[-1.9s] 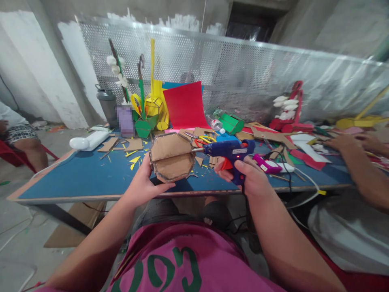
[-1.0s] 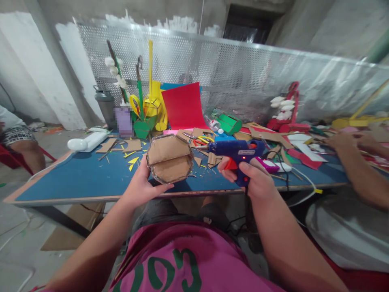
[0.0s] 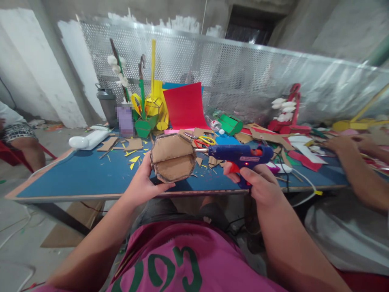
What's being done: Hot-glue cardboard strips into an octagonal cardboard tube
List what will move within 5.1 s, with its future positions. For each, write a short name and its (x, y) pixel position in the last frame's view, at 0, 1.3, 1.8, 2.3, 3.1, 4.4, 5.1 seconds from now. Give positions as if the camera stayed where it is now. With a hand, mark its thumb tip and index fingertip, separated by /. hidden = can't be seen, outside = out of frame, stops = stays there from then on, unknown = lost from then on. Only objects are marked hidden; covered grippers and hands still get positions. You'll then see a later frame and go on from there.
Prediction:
octagonal cardboard tube: (173, 158) (173, 159) (172, 156) (171, 154) (173, 153) (171, 152) (160, 151)
blue hot glue gun: (243, 156) (236, 159) (236, 156) (247, 164) (222, 173) (215, 172) (234, 171)
right hand: (238, 165)/(226, 174) (236, 169)/(224, 177) (239, 167)/(223, 177) (239, 173)/(224, 174) (215, 182)/(217, 179) (211, 183)/(211, 174) (217, 181)/(218, 185)

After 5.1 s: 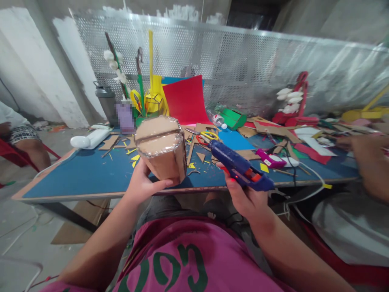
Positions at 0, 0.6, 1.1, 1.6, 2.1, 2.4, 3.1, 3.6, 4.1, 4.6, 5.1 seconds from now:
octagonal cardboard tube: (162, 148) (160, 157) (160, 159) (159, 151) (159, 147) (159, 146) (164, 143) (166, 145) stops
blue hot glue gun: (239, 166) (226, 169) (212, 168) (216, 150) (219, 150) (218, 150) (219, 150) (218, 152) (219, 152) (233, 168) (214, 173)
left hand: (172, 181)/(159, 160) (153, 178)/(160, 160) (142, 169)/(160, 161) (135, 154)/(156, 154) (141, 151)/(157, 149) (152, 156)/(161, 151) (173, 168)/(150, 140) (174, 169)/(150, 141) stops
right hand: (222, 177)/(223, 181) (209, 182)/(209, 180) (201, 177)/(203, 176) (215, 153)/(207, 164) (216, 152)/(213, 163) (215, 153)/(211, 163) (216, 156)/(209, 162) (215, 157)/(212, 164) (215, 157)/(211, 163) (215, 174)/(211, 171) (202, 183)/(203, 189)

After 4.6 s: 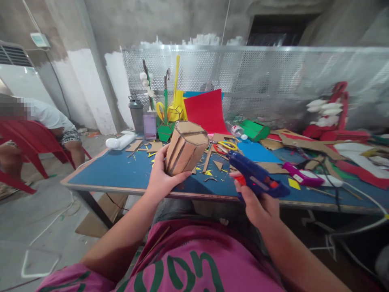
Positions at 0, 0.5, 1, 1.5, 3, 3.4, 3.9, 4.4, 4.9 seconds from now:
octagonal cardboard tube: (185, 148) (187, 148) (187, 148) (187, 149) (188, 150) (185, 154) (186, 155) (189, 155) (191, 155)
blue hot glue gun: (256, 175) (234, 177) (235, 176) (235, 176) (245, 155) (242, 157) (242, 157) (260, 160) (252, 162)
left hand: (192, 172)/(172, 145) (192, 173)/(172, 145) (191, 173)/(172, 145) (192, 174)/(172, 145) (188, 175)/(174, 147) (188, 173)/(176, 149) (188, 176)/(176, 148) (190, 179)/(176, 148) (190, 180)/(177, 148)
right hand: (235, 179)/(230, 176) (221, 186)/(222, 193) (222, 186)/(223, 191) (223, 185)/(223, 190) (235, 158)/(230, 163) (232, 161)/(228, 165) (232, 161)/(228, 165) (250, 171)/(235, 173) (242, 172)/(228, 173)

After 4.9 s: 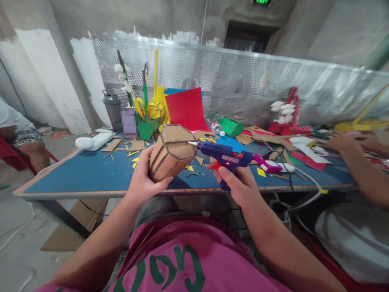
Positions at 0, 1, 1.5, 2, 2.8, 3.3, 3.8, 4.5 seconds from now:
blue hot glue gun: (226, 156) (228, 155) (228, 155) (226, 158) (224, 164) (222, 167) (236, 160) (242, 152)

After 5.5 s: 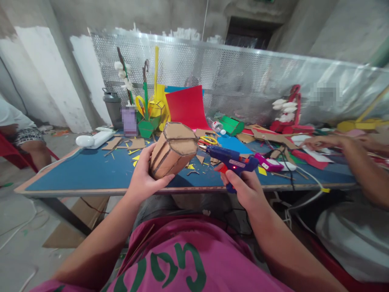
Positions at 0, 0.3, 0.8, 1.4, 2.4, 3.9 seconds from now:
blue hot glue gun: (233, 160) (232, 163) (235, 154) (230, 164) (216, 154) (221, 155)
right hand: (224, 169)/(214, 171) (223, 171)/(214, 173) (226, 162)/(216, 167) (221, 172)/(214, 175) (211, 157)/(210, 167) (217, 157)/(213, 165)

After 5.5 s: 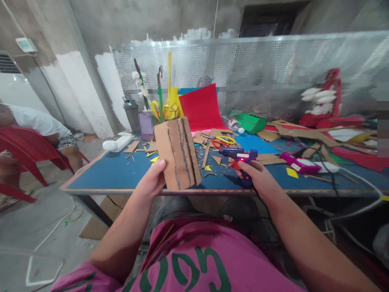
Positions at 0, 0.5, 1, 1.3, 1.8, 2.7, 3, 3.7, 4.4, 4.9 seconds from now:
octagonal cardboard tube: (177, 154) (173, 151) (169, 148) (165, 147) stops
blue hot glue gun: (240, 157) (240, 156) (241, 157) (240, 157) (215, 169) (213, 165) (214, 166) (216, 166) (222, 167) (219, 166)
right hand: (235, 160)/(232, 168) (234, 160)/(232, 168) (234, 161)/(231, 167) (234, 161)/(232, 169) (208, 178)/(210, 181) (206, 174)/(209, 176) (206, 175)/(210, 178) (207, 175)/(211, 178) stops

